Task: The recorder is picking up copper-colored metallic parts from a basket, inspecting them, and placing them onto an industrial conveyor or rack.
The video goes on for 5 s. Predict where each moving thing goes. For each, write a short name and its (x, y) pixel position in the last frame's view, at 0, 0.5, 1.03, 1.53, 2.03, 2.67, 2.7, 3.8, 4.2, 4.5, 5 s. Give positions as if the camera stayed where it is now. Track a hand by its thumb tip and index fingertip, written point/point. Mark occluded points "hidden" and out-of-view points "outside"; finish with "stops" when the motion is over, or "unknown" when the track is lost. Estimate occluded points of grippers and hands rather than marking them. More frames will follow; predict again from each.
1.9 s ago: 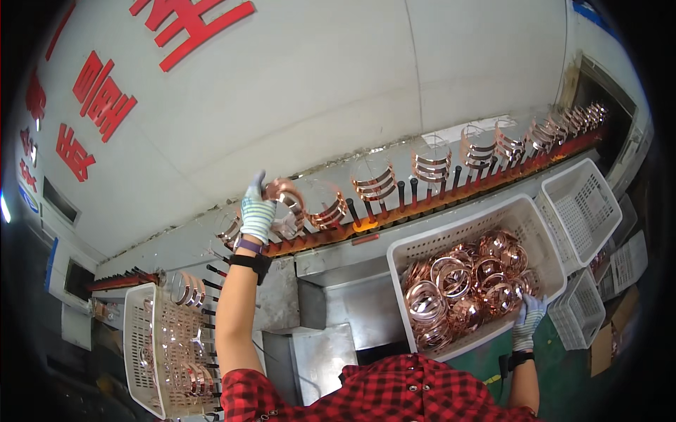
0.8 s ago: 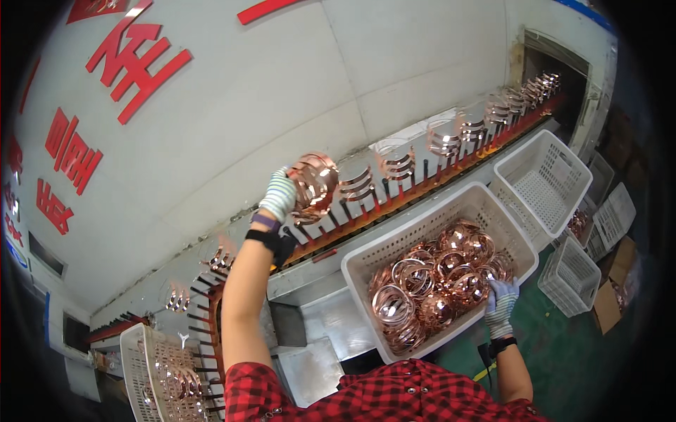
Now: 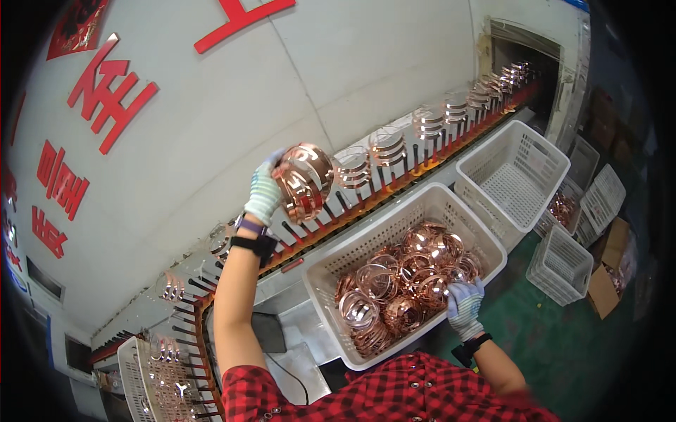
bunch of copper rings: (303, 181) (330, 181) (367, 146) (354, 162) (398, 132) (430, 113) (431, 114) (426, 118) (426, 114) (438, 103) (448, 103)
left hand: (278, 164)/(280, 154) (315, 177)/(318, 182) (344, 134)/(351, 132) (343, 151)/(337, 144) (385, 123)/(378, 125) (408, 96)/(419, 102) (409, 98)/(419, 104) (401, 91)/(408, 92) (409, 101)/(414, 107) (425, 79)/(420, 83) (432, 93)/(435, 97)
right hand: (452, 296)/(451, 288) (454, 296)/(454, 288) (454, 297)/(454, 287) (494, 251)/(493, 234) (498, 246)/(495, 232) (496, 247)/(492, 237) (495, 247)/(491, 237) (517, 223)/(511, 214) (544, 184)/(540, 176) (549, 176)/(547, 168) (550, 171)/(549, 165)

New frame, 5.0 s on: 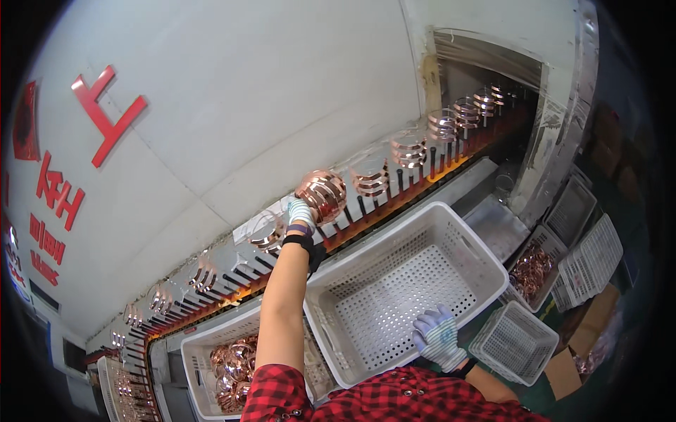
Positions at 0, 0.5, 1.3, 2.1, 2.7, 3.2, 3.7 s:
bunch of copper rings: (321, 196) (333, 193) (347, 187) (365, 174) (414, 138) (422, 143) (435, 106)
left hand: (293, 191)/(305, 189) (308, 161)/(330, 161) (329, 155)/(338, 160) (355, 169)/(357, 170) (420, 133)/(412, 132) (411, 117)/(403, 113) (430, 110)/(437, 93)
right hand: (417, 333)/(418, 325) (416, 334)/(417, 326) (421, 332)/(424, 322) (482, 280)/(481, 270) (478, 273)/(472, 263) stops

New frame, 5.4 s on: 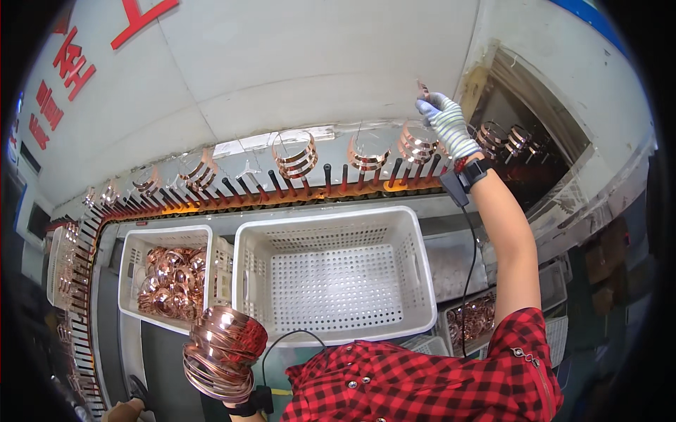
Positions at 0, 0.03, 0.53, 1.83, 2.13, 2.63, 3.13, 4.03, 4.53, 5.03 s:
bunch of copper rings: (225, 351) (225, 352) (207, 356) (248, 171) (231, 157) (292, 157) (306, 141) (358, 137) (366, 142) (428, 131)
single curved copper band: (424, 90) (422, 88) (382, 103) (446, 298) (432, 291) (429, 292) (424, 294) (416, 297) (413, 296) (405, 298)
left hand: (229, 359)/(192, 358) (228, 359)/(191, 359) (216, 354)/(180, 353) (246, 166)/(239, 160) (207, 127)/(222, 128) (289, 162)/(285, 147) (302, 119)/(316, 121) (362, 144)/(371, 132) (369, 144)/(372, 141) (428, 157)/(442, 135)
right hand: (418, 100)/(417, 99) (417, 101)/(417, 100) (358, 126)/(357, 122) (422, 316)/(426, 311) (411, 307)/(414, 300) (408, 309)/(412, 304) (404, 312)/(409, 306) (399, 323)/(403, 312) (401, 321)/(405, 313) (398, 327)/(403, 316)

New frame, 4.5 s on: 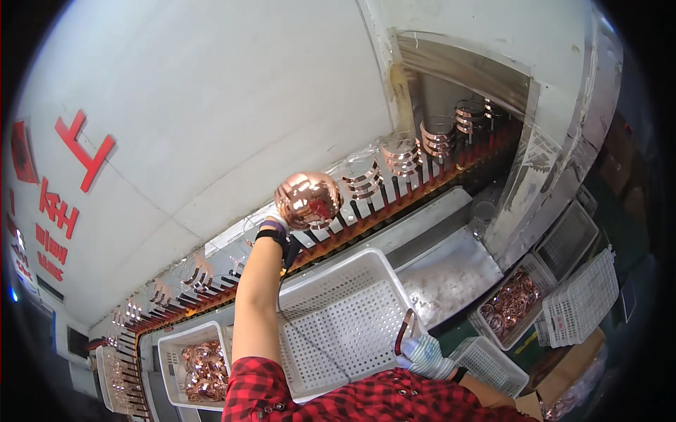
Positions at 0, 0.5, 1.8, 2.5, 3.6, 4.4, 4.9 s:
bunch of copper rings: (308, 200) (337, 177) (289, 228) (307, 180) (268, 261) (236, 383) outside
single curved copper band: (402, 330) (397, 334) (392, 332) (394, 334) (397, 330) (385, 327) (280, 386)
left hand: (311, 202)/(314, 196) (352, 200)/(354, 172) (265, 207)/(285, 199) (317, 188)/(312, 166) (240, 245)/(261, 230) (205, 412)/(208, 393) outside
right hand: (396, 358)/(399, 349) (398, 363)/(400, 351) (398, 363)/(397, 350) (402, 355)/(398, 349) (403, 358)/(402, 348) (380, 351)/(374, 347) (294, 405)/(289, 403)

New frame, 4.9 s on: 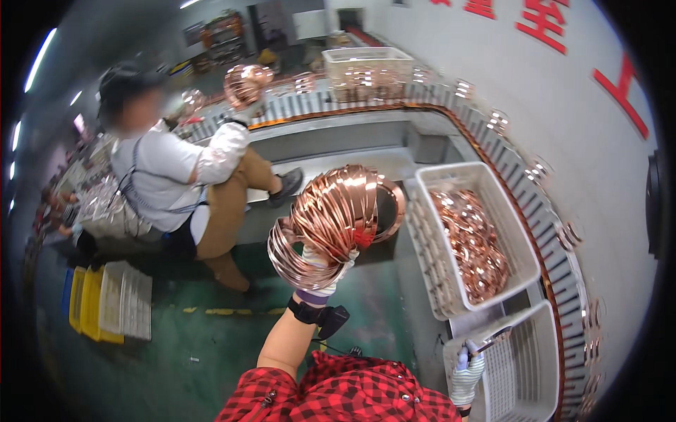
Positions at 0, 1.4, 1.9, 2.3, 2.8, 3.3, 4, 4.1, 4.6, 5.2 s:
bunch of copper rings: (336, 218) (409, 145) (445, 265) (445, 265) (445, 265) (445, 265) (445, 265) (445, 265) hidden hidden
single curved copper band: (492, 339) (466, 249) (418, 338) (440, 347) outside outside hidden hidden hidden hidden
small set of copper rings: hidden hidden hidden hidden hidden (550, 268) (550, 268) (550, 268) (549, 239) (443, 299)
bunch of copper rings: hidden hidden hidden hidden hidden hidden (564, 343) (564, 343) (564, 343) (556, 290)
left hand: (305, 228)/(332, 215) (407, 120)/(420, 121) (456, 227)/(475, 225) (437, 234)/(450, 232) (441, 247)/(450, 246) (444, 250)/(449, 250) (485, 240)/(492, 243) (497, 234)/(502, 240) (552, 208)/(556, 209) (467, 244)/(483, 248)
right hand: (465, 351)/(467, 344) (443, 245)/(449, 242) (408, 314)/(415, 316) (435, 338)/(442, 343) outside outside (481, 384)/(493, 397) (481, 385)/(492, 398) (482, 386)/(487, 400) (571, 275)/(564, 288)

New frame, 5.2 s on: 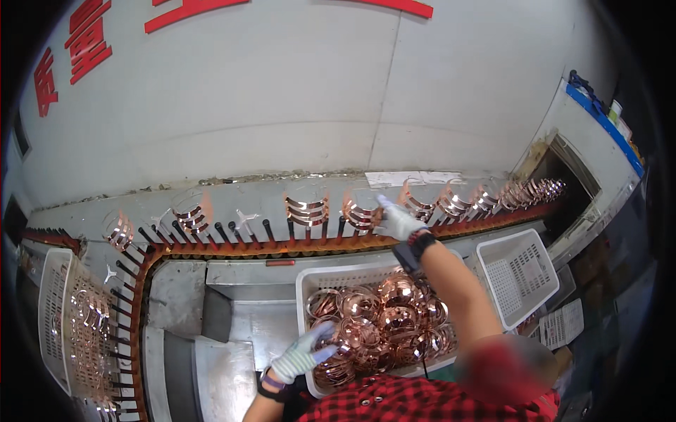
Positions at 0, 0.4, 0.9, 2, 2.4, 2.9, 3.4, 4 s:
bunch of copper rings: (362, 213) (350, 217) (403, 204) (430, 208) (496, 187) (457, 201) (522, 196) (482, 194)
left hand: (335, 352)/(331, 324) (330, 365)/(328, 347) (327, 364)/(325, 341) (324, 357)/(325, 340) (322, 357)/(325, 339) (321, 355)/(325, 341) (315, 370)/(294, 345) (319, 377)/(294, 353)
right hand: (377, 198)/(377, 206) (368, 196)/(363, 176) (414, 204)/(407, 198) (439, 202)/(440, 196) (503, 179)/(500, 176) (473, 188)/(476, 178) (521, 201)/(523, 199) (504, 187)/(504, 176)

